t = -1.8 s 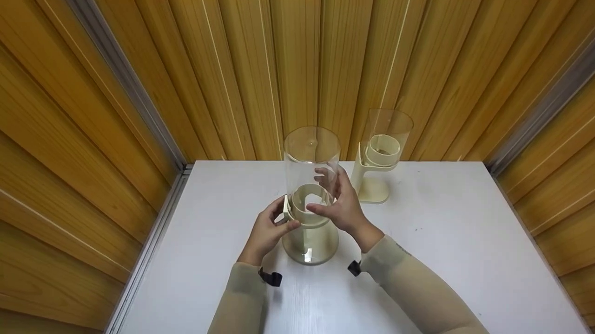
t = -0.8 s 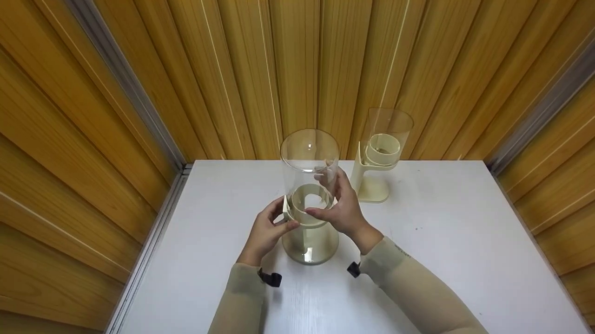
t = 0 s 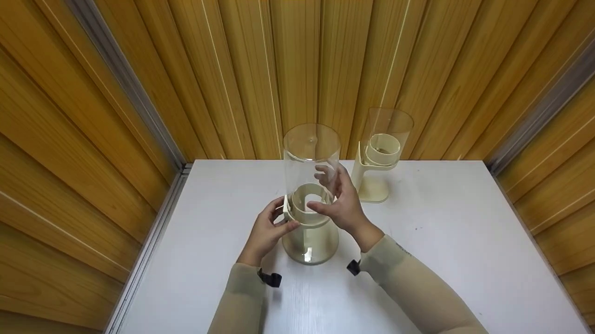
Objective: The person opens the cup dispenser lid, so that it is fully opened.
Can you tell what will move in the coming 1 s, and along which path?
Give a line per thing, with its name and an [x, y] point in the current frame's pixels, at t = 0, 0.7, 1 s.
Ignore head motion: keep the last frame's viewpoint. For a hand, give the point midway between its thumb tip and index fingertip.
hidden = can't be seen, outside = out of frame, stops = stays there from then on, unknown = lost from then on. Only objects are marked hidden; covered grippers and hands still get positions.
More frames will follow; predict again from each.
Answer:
clear cylindrical dispenser lid: [311, 170] [319, 156] [323, 149]
right hand: [321, 184] [327, 170] [330, 163]

